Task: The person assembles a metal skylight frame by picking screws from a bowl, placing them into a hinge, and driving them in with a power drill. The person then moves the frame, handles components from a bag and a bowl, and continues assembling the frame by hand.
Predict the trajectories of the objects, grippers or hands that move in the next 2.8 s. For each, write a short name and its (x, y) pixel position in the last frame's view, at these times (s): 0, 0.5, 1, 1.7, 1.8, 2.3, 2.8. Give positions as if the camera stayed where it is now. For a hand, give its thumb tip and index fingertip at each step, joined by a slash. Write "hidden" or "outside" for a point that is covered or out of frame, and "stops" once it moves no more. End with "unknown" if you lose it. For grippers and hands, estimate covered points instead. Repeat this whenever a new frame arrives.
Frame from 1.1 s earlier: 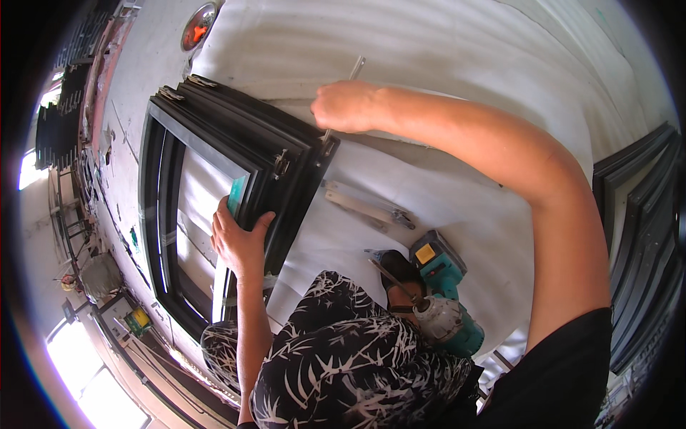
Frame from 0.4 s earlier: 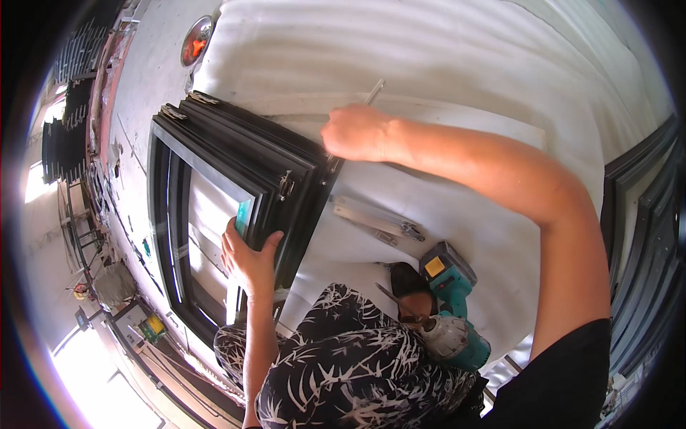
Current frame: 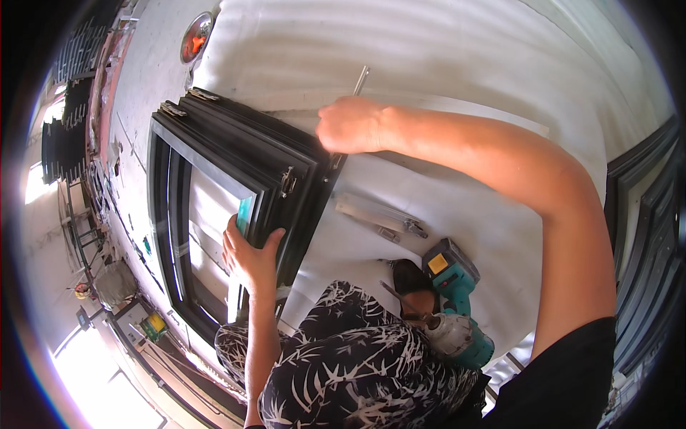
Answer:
silver metal hinge bar: (356, 92) (370, 97) (338, 154) (369, 134) stops
left hand: (278, 234)/(235, 220) (279, 235)/(236, 220) (280, 237)/(235, 222) (289, 255)/(239, 236) (292, 258)/(239, 238) (293, 268)/(241, 241) (293, 258)/(242, 236)
right hand: (337, 144)/(344, 143) (344, 143)/(348, 142) (351, 142)/(354, 141) (367, 150)/(367, 146) stops

